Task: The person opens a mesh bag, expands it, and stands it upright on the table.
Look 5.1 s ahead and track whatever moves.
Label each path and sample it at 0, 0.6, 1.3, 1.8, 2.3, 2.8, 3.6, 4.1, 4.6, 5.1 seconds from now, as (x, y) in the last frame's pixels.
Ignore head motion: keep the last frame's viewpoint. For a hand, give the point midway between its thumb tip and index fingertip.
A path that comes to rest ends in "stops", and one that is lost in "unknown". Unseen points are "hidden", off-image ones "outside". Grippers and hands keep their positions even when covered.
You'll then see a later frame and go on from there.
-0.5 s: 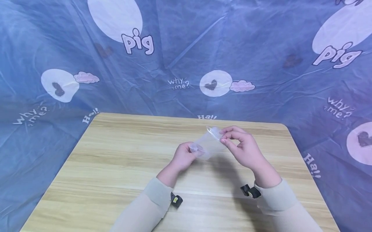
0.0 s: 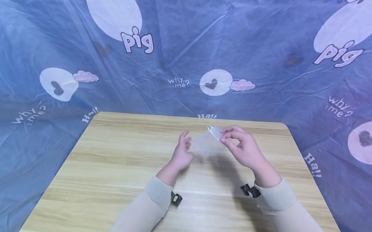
translucent white mesh bag: (207, 143) (209, 151) (208, 156) (208, 155) (207, 157) (209, 149) (207, 145) (206, 145) (208, 147) (209, 155)
left hand: (194, 143) (205, 150) (203, 154) (201, 152) (198, 157) (202, 152) (203, 151) (201, 149) (196, 145) (205, 153)
right hand: (226, 142) (220, 150) (218, 155) (219, 152) (219, 157) (221, 152) (221, 150) (221, 149) (223, 147) (220, 154)

